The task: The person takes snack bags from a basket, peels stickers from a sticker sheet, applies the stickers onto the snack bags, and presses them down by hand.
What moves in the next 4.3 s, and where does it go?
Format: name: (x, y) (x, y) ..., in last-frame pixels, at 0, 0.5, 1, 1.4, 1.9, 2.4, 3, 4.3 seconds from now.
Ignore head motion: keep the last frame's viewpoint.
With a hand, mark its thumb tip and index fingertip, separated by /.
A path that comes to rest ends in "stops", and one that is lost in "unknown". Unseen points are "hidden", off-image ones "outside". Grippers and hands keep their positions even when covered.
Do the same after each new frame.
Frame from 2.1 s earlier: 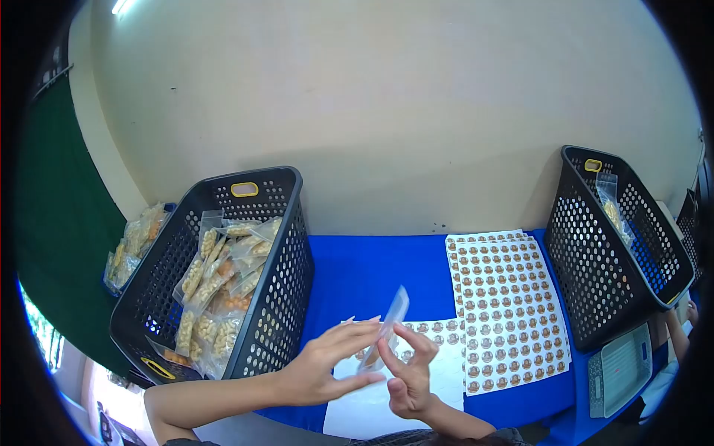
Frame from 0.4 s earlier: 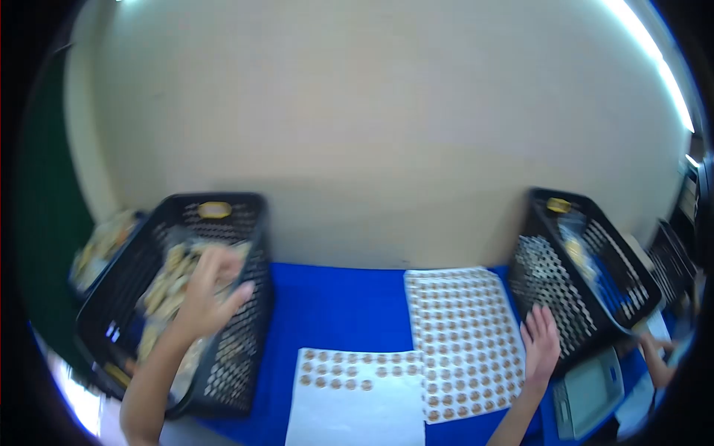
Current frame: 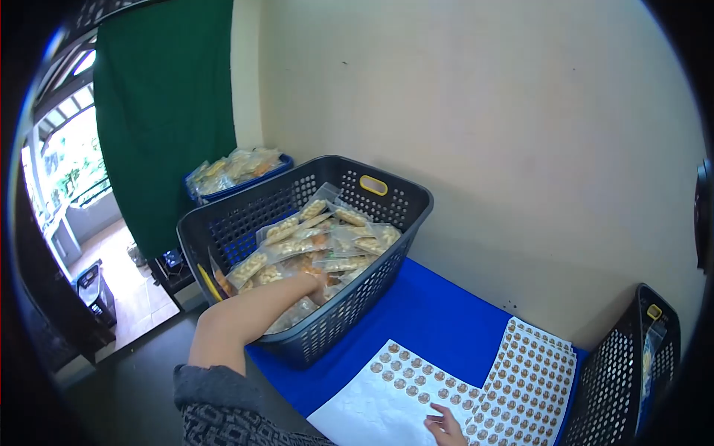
clear zip bag of macaroni snacks: hidden hidden hidden hidden (410, 191) (473, 416) (460, 324) (465, 336)
round brown logo sticker: (424, 398) (424, 398) (424, 398) (424, 398) (424, 398) (424, 398) (424, 398) (412, 415)
left hand: (326, 313)/(322, 284) (330, 323)/(336, 307) (332, 291)/(341, 289) (330, 303)/(331, 304) (378, 205)/(385, 199) (408, 434)/(466, 412) (456, 352)/(453, 340) (458, 367)/(459, 348)
right hand: (428, 423)/(433, 406) (427, 427)/(434, 412) (431, 428)/(436, 416) (430, 429)/(437, 418) (431, 425)/(435, 415) (469, 424)/(465, 402) (443, 384)/(444, 380) (423, 411)/(422, 410)

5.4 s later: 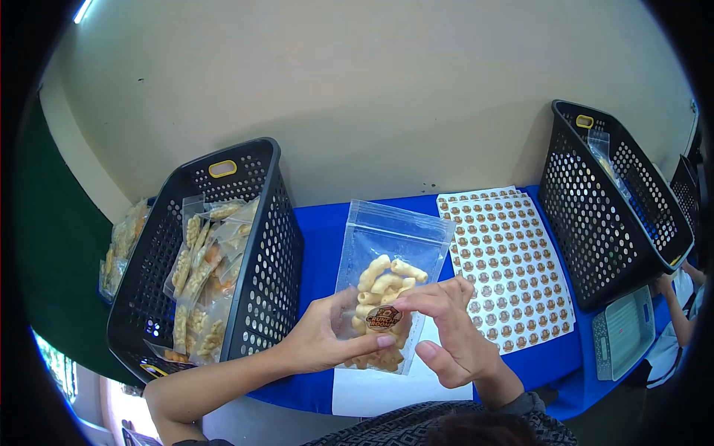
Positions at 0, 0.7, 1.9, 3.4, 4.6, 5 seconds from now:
clear zip bag of macaroni snacks: (388, 287) (390, 289) (397, 310) (387, 357) (400, 330) (398, 344)
round brown logo sticker: (384, 318) (384, 317) (392, 337) (385, 376) hidden hidden
left hand: (392, 344)/(387, 299) (386, 330)/(384, 303) (393, 353)/(391, 320) (389, 348)/(392, 339) (388, 345)/(390, 333) (392, 354)/(394, 347)
right hand: (416, 348)/(400, 304) (425, 342)/(428, 283) (403, 331)/(387, 307) (406, 344)/(403, 339) (432, 326)/(440, 295) (408, 354)/(403, 341)

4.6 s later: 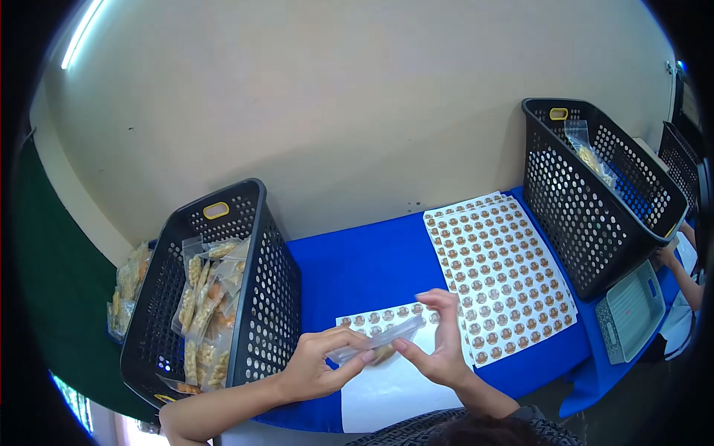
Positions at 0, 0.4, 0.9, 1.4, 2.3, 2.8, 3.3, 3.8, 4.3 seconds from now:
clear zip bag of macaroni snacks: (378, 342) (378, 355) (382, 360) (395, 317) (396, 356) (381, 342) (383, 376) (393, 345) (397, 284)
round brown logo sticker: hidden hidden hidden hidden (388, 376) (380, 367) (381, 393) (391, 371) (402, 316)
left hand: (368, 356)/(370, 346) (374, 364)/(375, 358) (372, 369)/(374, 362) (381, 377)/(368, 314) (383, 383)/(381, 358) (373, 361)/(369, 340) (372, 366)/(375, 362) (384, 383)/(374, 347) (372, 367)/(363, 323)
right hand: (407, 336)/(412, 307) (389, 363)/(382, 352) (399, 362)/(397, 357) (413, 335)/(411, 322) (412, 354)/(409, 333) (382, 374)/(379, 339) (396, 363)/(397, 357) (403, 358)/(402, 326) (432, 349)/(431, 307)

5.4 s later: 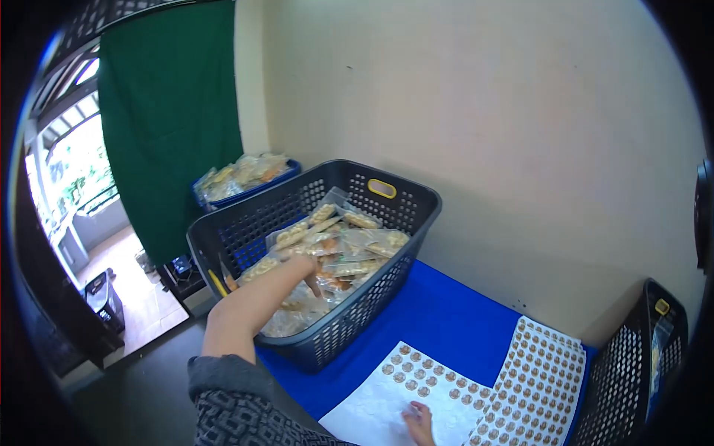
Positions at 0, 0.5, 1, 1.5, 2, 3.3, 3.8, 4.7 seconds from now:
clear zip bag of tube snacks: hidden hidden (333, 276) (415, 361) (478, 339) (455, 317) (459, 335) (463, 341)
round brown logo sticker: (423, 391) (423, 391) (423, 391) hidden hidden hidden (480, 374) (465, 352)
left hand: (321, 292)/(312, 256) (317, 329)/(322, 317) (346, 265)/(364, 250) (428, 344)/(471, 303) (438, 356)/(476, 304) (454, 337)/(456, 319) (444, 358)/(454, 329) (450, 376)/(455, 336)
right hand: (406, 416)/(411, 405) (393, 427)/(397, 413) (393, 426)/(397, 416) (454, 402)/(440, 371) (469, 393)/(474, 382) (425, 393)/(426, 395) (487, 372)/(485, 375) (475, 354)/(471, 360)

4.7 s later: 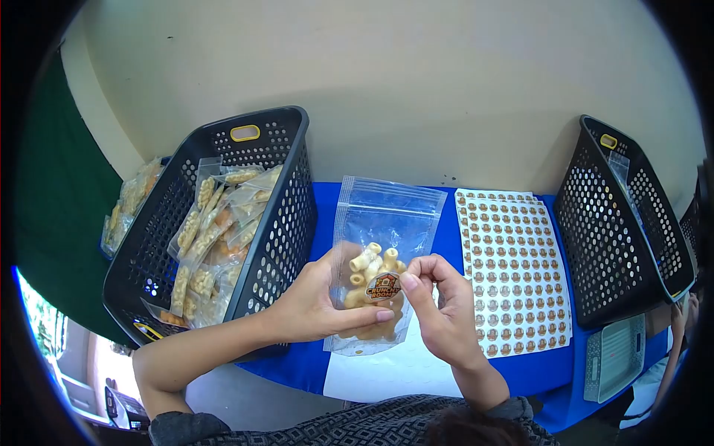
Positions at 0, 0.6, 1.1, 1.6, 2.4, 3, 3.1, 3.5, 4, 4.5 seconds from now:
clear zip bag of tube snacks: (383, 265) (383, 267) (385, 265) (383, 267) (389, 268) (386, 274) (385, 275) (402, 301) (399, 295) (394, 297)
round brown logo sticker: (384, 288) (384, 283) (387, 281) (386, 281) (395, 297) (388, 300) (387, 300) (392, 306) (398, 313) (392, 316)
left hand: (388, 318)/(372, 261) (382, 309)/(372, 263) (386, 306)/(372, 264) (387, 316)/(374, 265) (390, 325)/(377, 265) (384, 317)/(378, 276) (383, 315)/(378, 276) (388, 337)/(387, 294) (391, 321)/(377, 299) (387, 315)/(376, 301)
right hand: (405, 277)/(406, 285) (403, 276)/(405, 281) (406, 280)/(408, 282) (393, 290)/(405, 277) (404, 304)/(428, 282) (397, 306)/(415, 294) (392, 309)/(415, 296) (385, 317)/(442, 253) (400, 318)/(403, 275) (398, 326)/(405, 283)

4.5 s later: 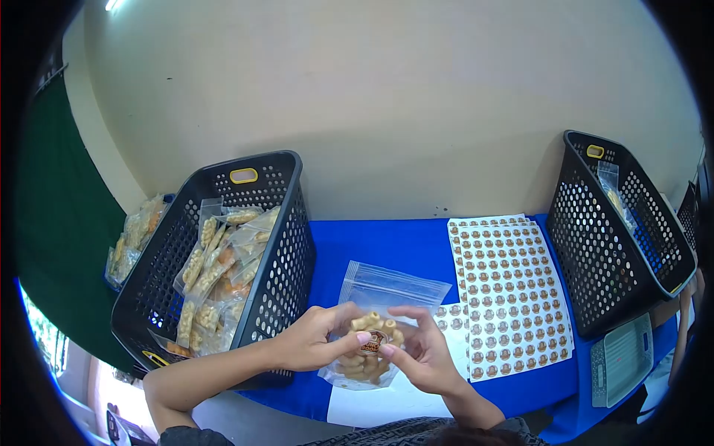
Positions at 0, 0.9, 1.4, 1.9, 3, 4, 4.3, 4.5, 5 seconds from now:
clear zip bag of tube snacks: (379, 326) (380, 334) (381, 336) (377, 336) (371, 377) (376, 317) (377, 358) (375, 355) (403, 294)
round brown logo sticker: (374, 341) (372, 351) (375, 356) (371, 356) (366, 387) hidden hidden hidden hidden
left hand: (371, 341)/(365, 329) (375, 361)/(370, 338) (381, 352)/(367, 340) (378, 362)/(357, 345) (371, 351)/(371, 348) (378, 385)/(382, 303) (373, 357)/(384, 347) (371, 354)/(372, 352) (383, 366)/(382, 305)
right hand: (384, 351)/(389, 313) (403, 347)/(395, 324) (402, 352)/(397, 328) (400, 350)/(394, 329) (384, 374)/(386, 355) (391, 387)/(384, 327) (405, 353)/(423, 315) (393, 357)/(394, 353) (438, 332)/(419, 305)

